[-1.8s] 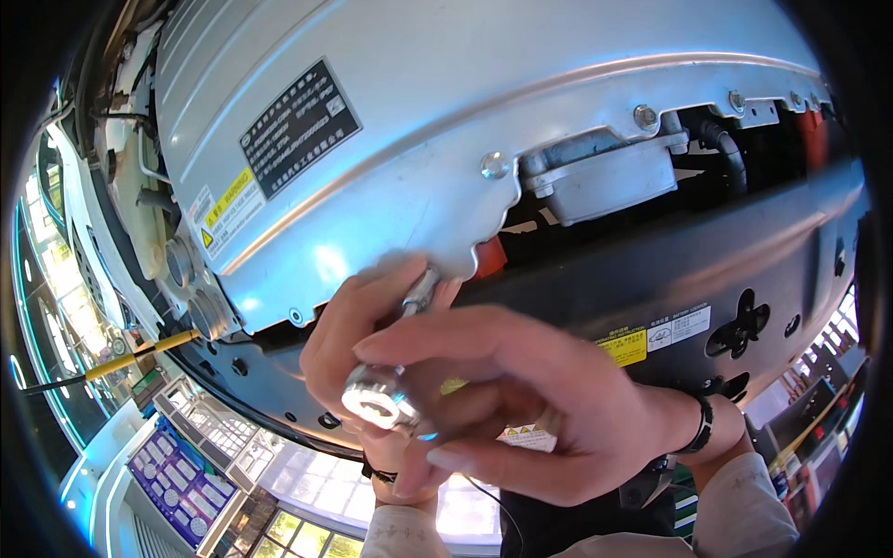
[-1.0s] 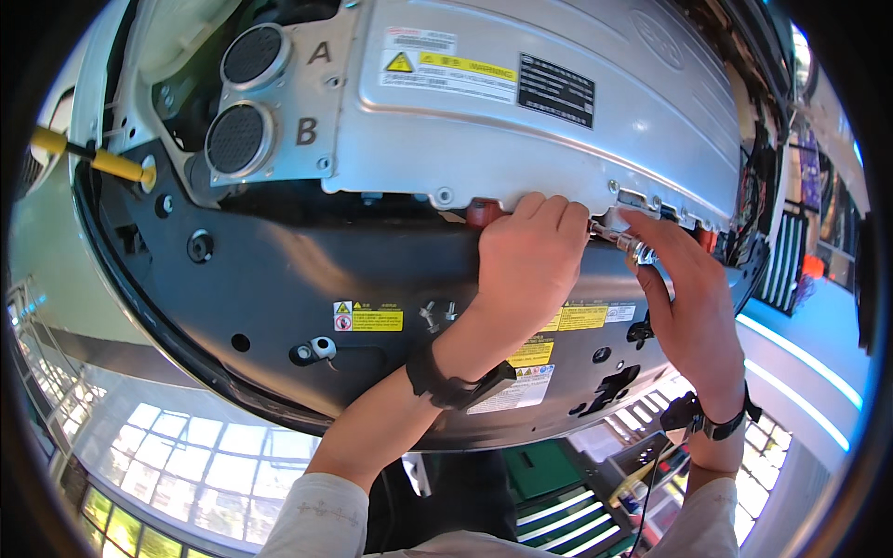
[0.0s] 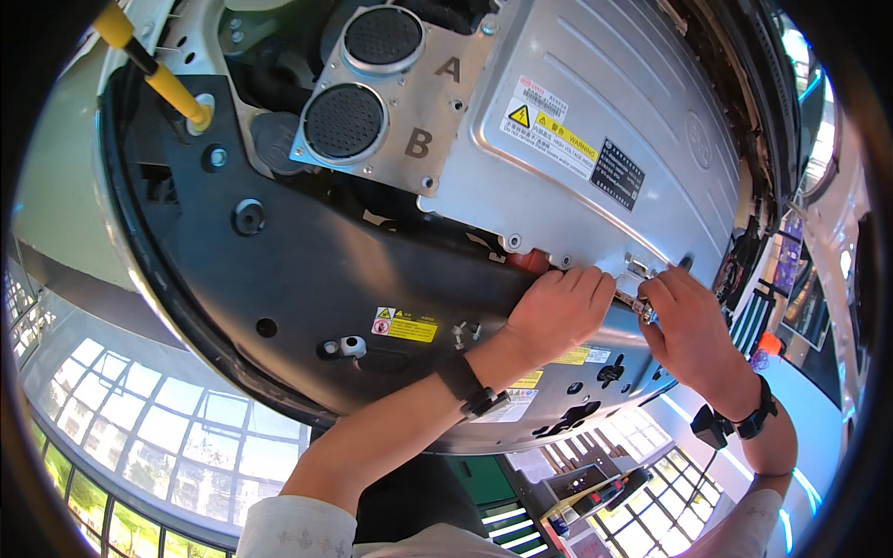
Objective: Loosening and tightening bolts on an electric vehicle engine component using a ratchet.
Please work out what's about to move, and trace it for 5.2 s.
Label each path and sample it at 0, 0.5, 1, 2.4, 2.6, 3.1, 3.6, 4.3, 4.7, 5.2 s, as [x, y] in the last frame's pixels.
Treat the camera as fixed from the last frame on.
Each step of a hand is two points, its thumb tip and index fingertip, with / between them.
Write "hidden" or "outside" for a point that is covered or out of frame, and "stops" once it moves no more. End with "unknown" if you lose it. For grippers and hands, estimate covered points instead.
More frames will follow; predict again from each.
chrome ratchet wrench with black handle: [646, 308] [658, 276] [627, 307] [641, 301] [640, 293] [643, 293] [636, 291] [665, 278] [639, 294] [648, 294]
left hand: [595, 295]/[603, 274] [590, 289]/[597, 270] [588, 285]/[592, 269] [599, 289]/[604, 276] [599, 290]/[603, 281] [603, 290]/[604, 286] [602, 290]/[602, 287] [602, 287]/[601, 286] [603, 288]/[602, 283] [633, 347]/[628, 330]
right hand: [644, 298]/[654, 286] [630, 307]/[635, 286] [632, 329]/[633, 292] [633, 300]/[638, 299] [621, 315]/[627, 317] [617, 306]/[620, 305] [622, 302]/[628, 310] [635, 290]/[643, 287] [623, 292]/[632, 294] [620, 287]/[634, 296]

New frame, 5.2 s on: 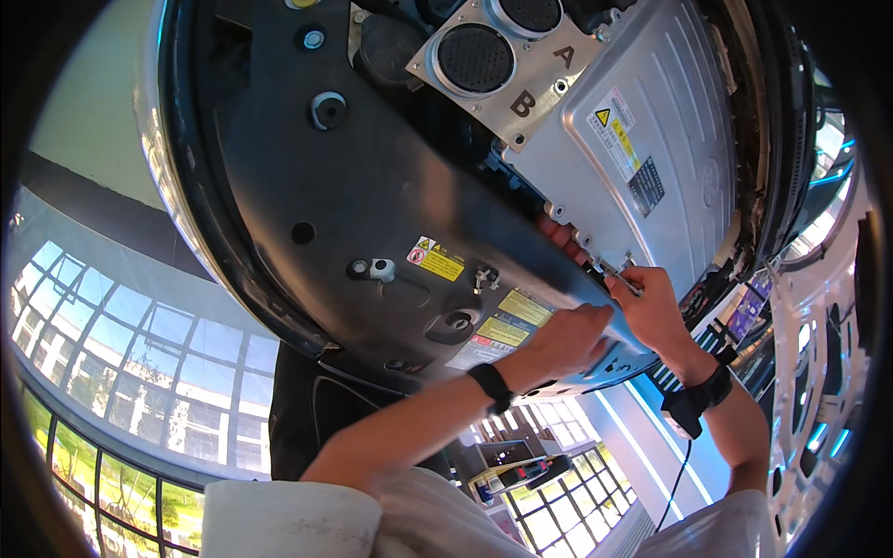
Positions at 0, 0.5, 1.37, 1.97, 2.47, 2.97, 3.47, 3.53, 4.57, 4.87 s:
chrome ratchet wrench with black handle: [631, 289] [617, 317] [604, 278] [626, 301] [625, 296] [611, 317] [616, 309] [602, 294] [577, 342] [584, 276]
left hand: [604, 331]/[603, 316] [627, 352]/[610, 360] [617, 283]/[613, 271] [592, 362]/[572, 370] [660, 313]/[663, 318] [616, 360]/[598, 363] [611, 359]/[606, 353] [624, 341]/[626, 335] [579, 363]/[561, 371] [626, 330]/[620, 337]
right hand: [609, 276]/[617, 288] [614, 269]/[614, 286] [549, 258]/[566, 272] [618, 269]/[614, 284] [611, 280]/[626, 291] [604, 279]/[610, 302] [600, 281]/[600, 301] [594, 273]/[598, 291] [600, 268]/[595, 287] [593, 270]/[591, 290]

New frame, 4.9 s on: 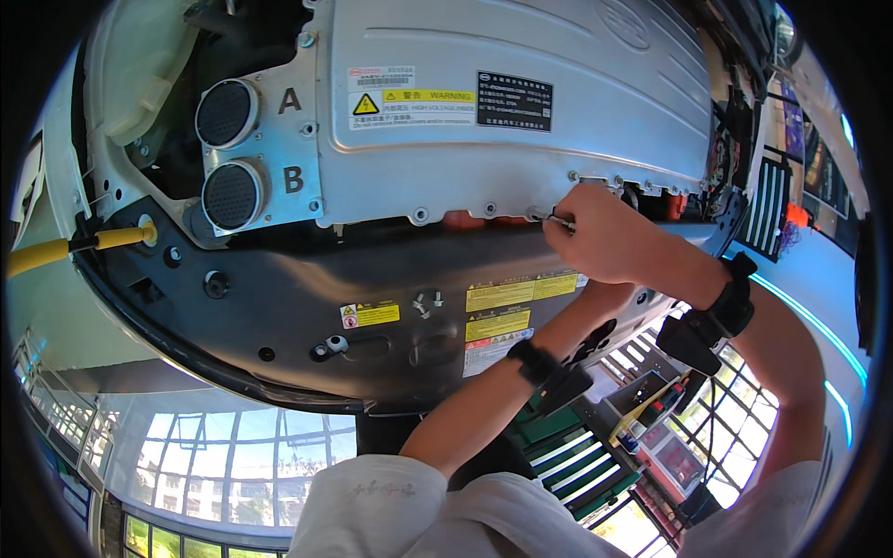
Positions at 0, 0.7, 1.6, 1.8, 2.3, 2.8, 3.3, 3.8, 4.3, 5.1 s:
chrome ratchet wrench with black handle: [567, 225] [555, 210] [619, 204] [634, 215] [585, 299] [623, 226] [638, 220] [573, 287] [623, 215] [584, 286]
left hand: [652, 253]/[650, 263] [651, 230]/[649, 248] [671, 179]/[665, 204] [660, 183]/[656, 214] [604, 294]/[599, 304] [663, 204]/[664, 212] [663, 216]/[655, 235] [594, 295]/[595, 294] [657, 220]/[661, 227] [609, 296]/[613, 305]
right hand: [558, 220]/[573, 239] [549, 203]/[564, 222] [569, 206]/[587, 209] [561, 207]/[573, 215] [567, 189]/[562, 215] [554, 199]/[567, 203] [560, 193]/[569, 198] [567, 179]/[563, 192] [557, 191]/[567, 187] [580, 183]/[578, 196]

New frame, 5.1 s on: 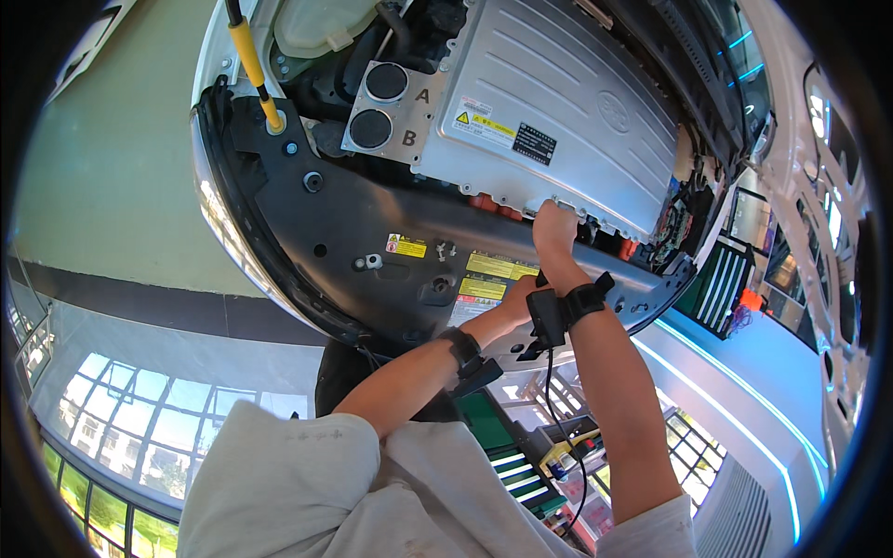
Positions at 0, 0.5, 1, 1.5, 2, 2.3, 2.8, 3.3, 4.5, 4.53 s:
chrome ratchet wrench with black handle: [541, 273] [567, 223] [577, 231] [542, 276] [574, 220] [579, 229] [547, 272] [566, 229] [540, 269] [539, 257]
left hand: [558, 283]/[561, 294] [593, 232]/[597, 235] [598, 241]/[603, 247] [559, 278]/[562, 289] [599, 235]/[603, 240] [602, 232]/[608, 236] [565, 273]/[564, 281] [593, 247]/[596, 245] [556, 278]/[552, 288] [560, 275]/[556, 286]
right hand: [551, 200]/[548, 212] [532, 201]/[540, 202] [533, 203]/[542, 203] [545, 193]/[538, 203] [536, 200]/[540, 199] [539, 203]/[540, 203] [546, 192]/[540, 201] stops

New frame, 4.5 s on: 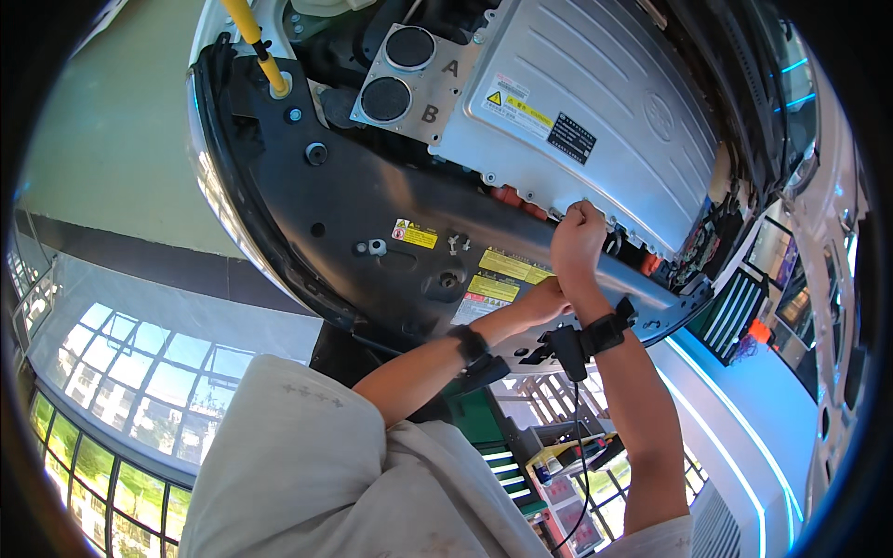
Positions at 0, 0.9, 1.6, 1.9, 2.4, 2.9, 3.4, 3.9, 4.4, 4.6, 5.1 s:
chrome ratchet wrench with black handle: [564, 265] [565, 217] [567, 218] [570, 222] [567, 225] [561, 218] [571, 221] [565, 287] [565, 217] [573, 220] [572, 223]
left hand: [582, 288]/[575, 298] [619, 269]/[620, 270] [622, 262]/[622, 265] [627, 251]/[628, 252] [604, 280]/[600, 286] [600, 284]/[600, 286] [633, 249]/[631, 255] [588, 289]/[578, 298] [622, 260]/[620, 262] [635, 245]/[634, 247] [626, 266]/[622, 273]

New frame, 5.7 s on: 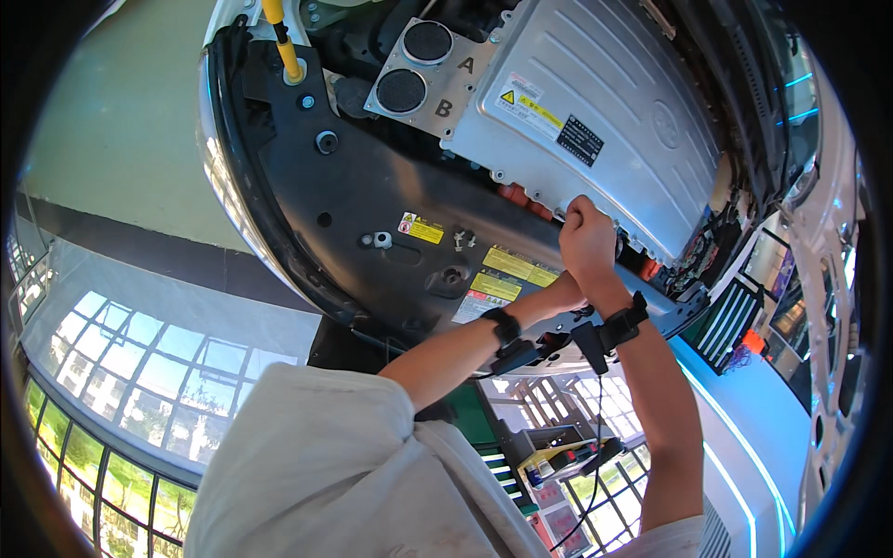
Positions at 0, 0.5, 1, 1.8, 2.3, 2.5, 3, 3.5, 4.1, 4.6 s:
chrome ratchet wrench with black handle: [569, 220] [577, 223] [567, 278] [574, 220] [567, 217] [559, 275] [568, 220] [572, 223] [554, 278] [570, 218]
left hand: [615, 275]/[611, 280] [639, 252]/[635, 261] [580, 289]/[570, 305] [632, 247]/[634, 245] [604, 280]/[599, 289] [571, 290]/[560, 299] [631, 258]/[631, 270] [635, 264]/[635, 256] [572, 291]/[558, 303] [636, 245]/[636, 248]

